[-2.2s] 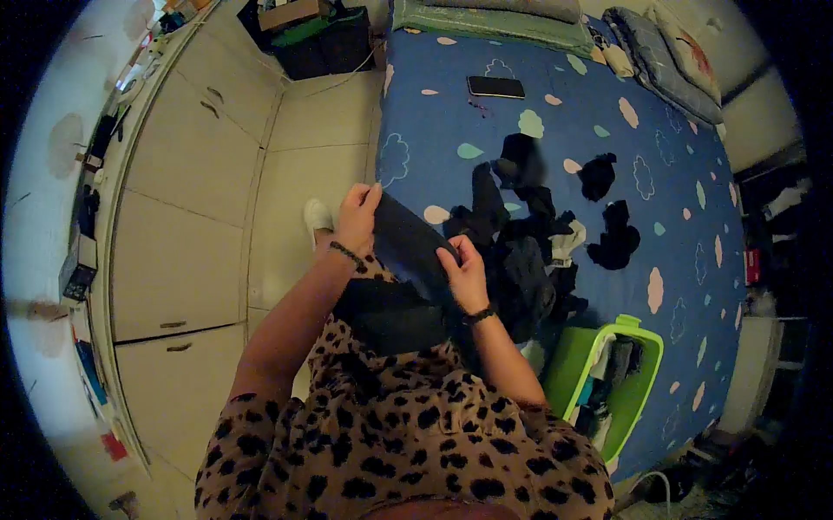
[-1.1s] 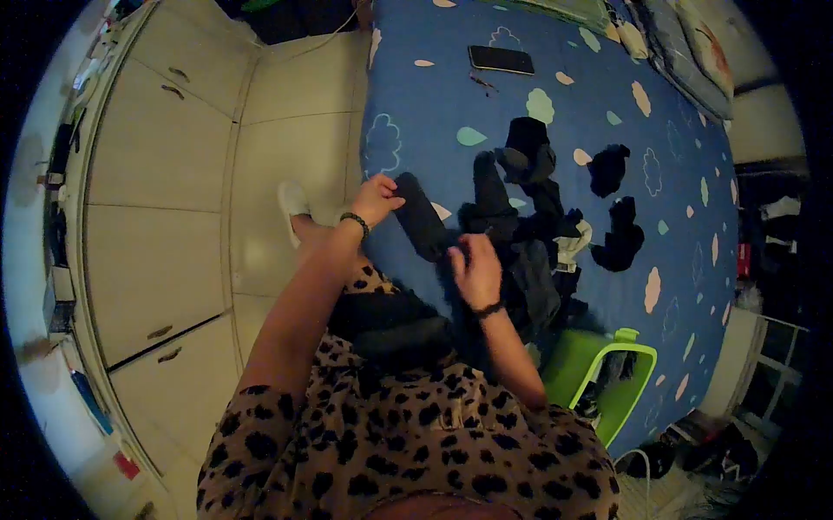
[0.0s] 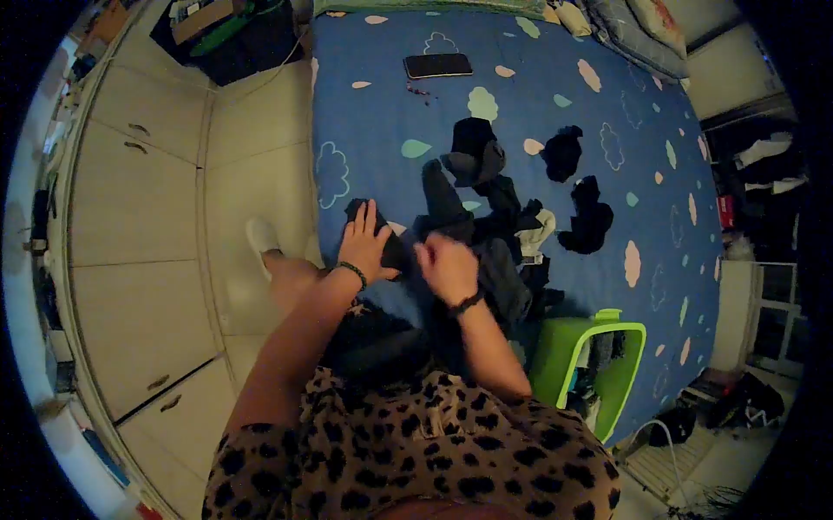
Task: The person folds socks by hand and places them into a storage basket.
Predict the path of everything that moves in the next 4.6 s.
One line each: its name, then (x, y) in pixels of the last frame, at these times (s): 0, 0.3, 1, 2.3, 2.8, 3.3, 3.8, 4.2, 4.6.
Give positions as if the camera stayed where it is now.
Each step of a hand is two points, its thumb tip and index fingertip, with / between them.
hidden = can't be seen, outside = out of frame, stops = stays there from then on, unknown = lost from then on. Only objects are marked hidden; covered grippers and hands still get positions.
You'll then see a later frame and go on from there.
dark gray ankle sock: (380, 240) (361, 258) stops
dark gray ankle sock: (442, 195) (427, 185) (397, 254) (359, 296) (376, 228) (376, 233) (375, 233) (390, 230) (379, 228)
left hand: (392, 270)/(384, 226) (389, 242)/(375, 207) (396, 290)/(394, 277) (352, 313)/(363, 300) (334, 204)/(345, 196) (353, 217)/(349, 204) (350, 216)/(344, 202) (333, 211)/(341, 197) (352, 199)/(348, 200)
right hand: (424, 230)/(438, 236) (437, 180)/(441, 185) (418, 263)/(413, 239) (386, 291)/(378, 275) (400, 289)/(386, 280) (396, 276)/(385, 268) (403, 276)/(393, 269) (415, 252)/(419, 236) (404, 259)/(401, 256)

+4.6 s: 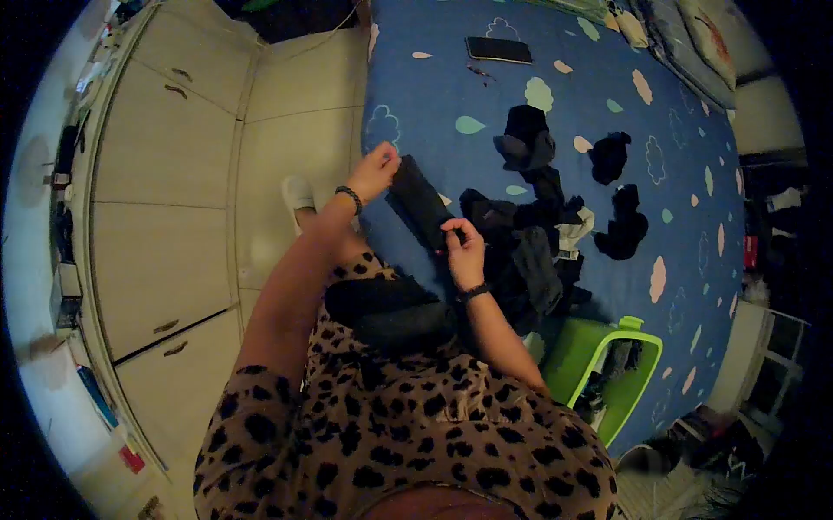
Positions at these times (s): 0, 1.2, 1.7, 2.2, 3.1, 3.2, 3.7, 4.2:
dark gray ankle sock: (414, 214) (429, 216) (423, 202) (487, 323) (524, 453) (530, 463) (593, 514) (589, 506)
dark gray ankle sock: (423, 198) (430, 213) (417, 194) (451, 261) (450, 328) (456, 339) (518, 413) (536, 430)
left hand: (402, 164)/(399, 164) (413, 211)/(426, 190) (419, 237)/(431, 214) (442, 225)/(456, 232) (440, 327)/(449, 302) (444, 337)/(457, 319) (503, 420)/(529, 408) (508, 432)/(532, 429)
right hand: (447, 231)/(445, 228) (453, 232)/(460, 226) (446, 237)/(437, 222) (472, 232)/(464, 213) (468, 349)/(464, 323) (470, 344)/(470, 322) (519, 421)/(527, 404) (526, 445)/(544, 431)

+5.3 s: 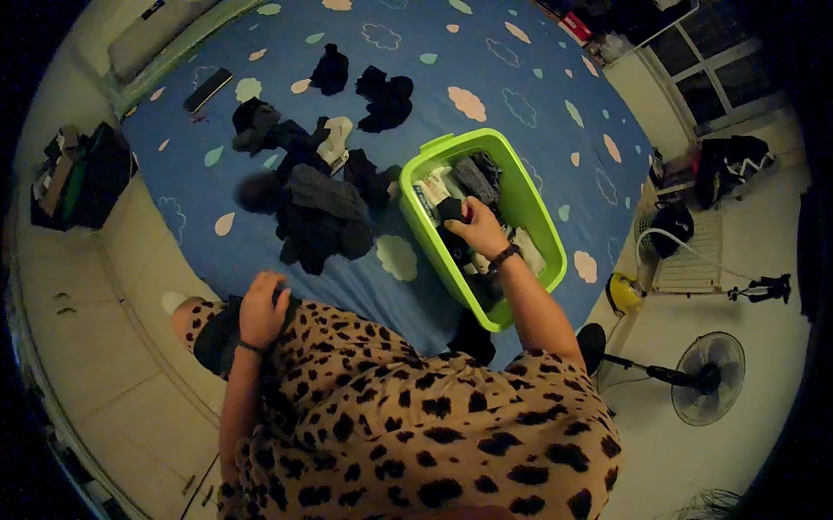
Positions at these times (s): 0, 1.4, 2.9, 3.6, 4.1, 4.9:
dark gray ankle sock: (452, 209) (444, 186) (417, 195) (417, 195) (417, 195) hidden
dark gray ankle sock: (452, 209) (444, 186) (417, 195) (417, 195) (417, 195) hidden
dark gray ankle sock: (353, 238) (353, 238) (347, 233) (234, 284) (220, 268) (221, 246)
left hand: (285, 291)/(280, 280) (287, 287)/(281, 278) (351, 257)/(354, 251) (216, 280)/(215, 252) (201, 250)/(183, 229) (203, 238)/(198, 239)
right hand: (447, 225)/(467, 219) (435, 197)/(455, 192) (446, 196)/(446, 187) (268, 285)/(279, 277) (252, 265)/(254, 261) (259, 244)/(261, 240)

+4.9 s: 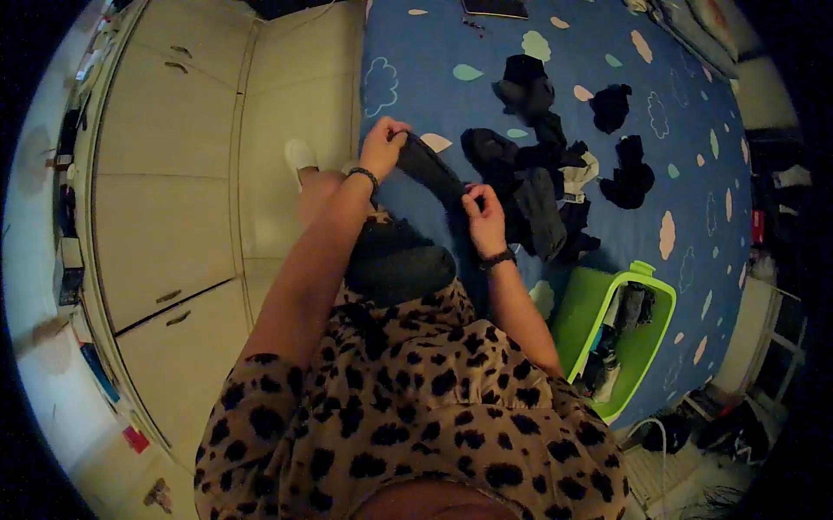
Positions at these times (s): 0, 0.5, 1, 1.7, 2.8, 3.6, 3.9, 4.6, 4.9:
dark gray ankle sock: (431, 169) (427, 173) (407, 218) (437, 216) (409, 193) (433, 179) stops
gray ankle sock: (525, 96) (525, 96) (525, 96) (525, 96) (525, 96) (455, 104) (424, 158) (411, 259) (404, 261)
left hand: (406, 137)/(400, 132) (378, 127)/(382, 127) (387, 171)/(401, 177) (446, 237)/(439, 212) (361, 148)/(374, 161) (377, 91)/(400, 89) (372, 132)/(413, 119) (370, 278)/(371, 271) (365, 284)/(363, 274)
right hand: (463, 199)/(468, 197) (484, 183)/(484, 182) (428, 217)/(426, 198) (457, 213)/(455, 206) (450, 205)/(451, 203) (468, 90)/(462, 85) (440, 146)/(428, 131) (452, 250)/(452, 250) (452, 256)/(446, 251)

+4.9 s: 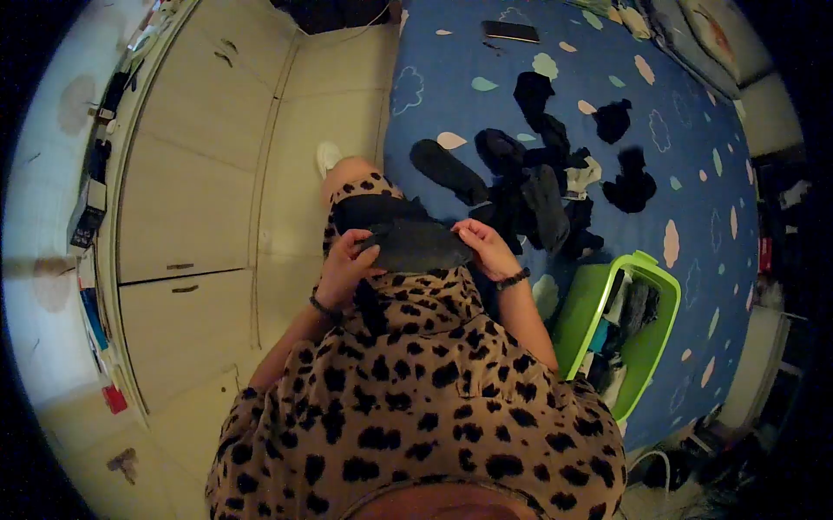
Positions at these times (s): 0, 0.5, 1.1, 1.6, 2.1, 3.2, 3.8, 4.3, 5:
gray ankle sock: (414, 242) (424, 205) (407, 244) (415, 243) (386, 233) (352, 280) (406, 237) (387, 224) (373, 224)
gray ankle sock: (413, 244) (413, 244) (413, 244) (414, 255) (388, 238) (381, 234) (405, 242) (386, 228) (373, 228)
left hand: (374, 244)/(374, 237) (354, 232)/(371, 219) (360, 234)/(351, 228) (370, 244)/(365, 229) (350, 202)/(347, 191) (311, 223)/(320, 218) (382, 220)/(381, 200) (416, 285)/(414, 251) (394, 269)/(389, 250)
right hand: (459, 234)/(454, 231) (477, 214)/(485, 203) (462, 233)/(459, 233) (461, 241)/(465, 230) (430, 261)/(445, 241) (384, 312)/(390, 296) (435, 250)/(441, 237) (444, 260)/(424, 244) (405, 249)/(401, 237)

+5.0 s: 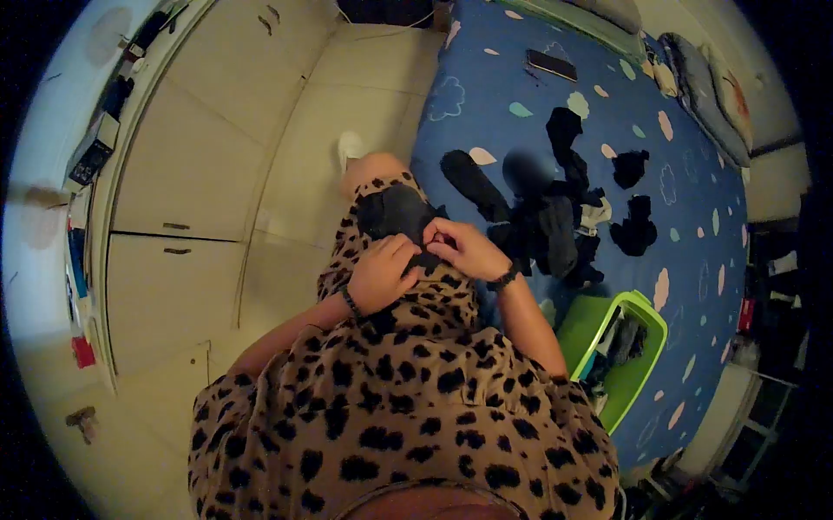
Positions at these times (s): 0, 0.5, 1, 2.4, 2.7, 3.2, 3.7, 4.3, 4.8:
gray ankle sock: (404, 221) (406, 218) (398, 207) (610, 324) (617, 323) stops
gray ankle sock: (404, 225) (406, 222) (401, 210) (610, 324) (617, 323) stops
charcoal black sock: (527, 174) (527, 174) (527, 174) (527, 174) (527, 174) (527, 174) (527, 174) (527, 174) (537, 153)
left hand: (417, 269)/(416, 250) (403, 243)/(395, 222) (365, 223)/(364, 221) (462, 198)/(464, 185) (435, 198)/(434, 188) (425, 199)/(430, 195) (437, 195)/(439, 193) (434, 197)/(438, 193) (439, 187)/(444, 180)
right hand: (430, 252)/(428, 240) (419, 223)/(430, 217) (406, 205)/(402, 189) (610, 335)/(619, 327) (644, 313)/(654, 308) (468, 228)/(471, 212) (686, 411)/(728, 399) (594, 173)/(593, 172) (561, 159)/(560, 157)

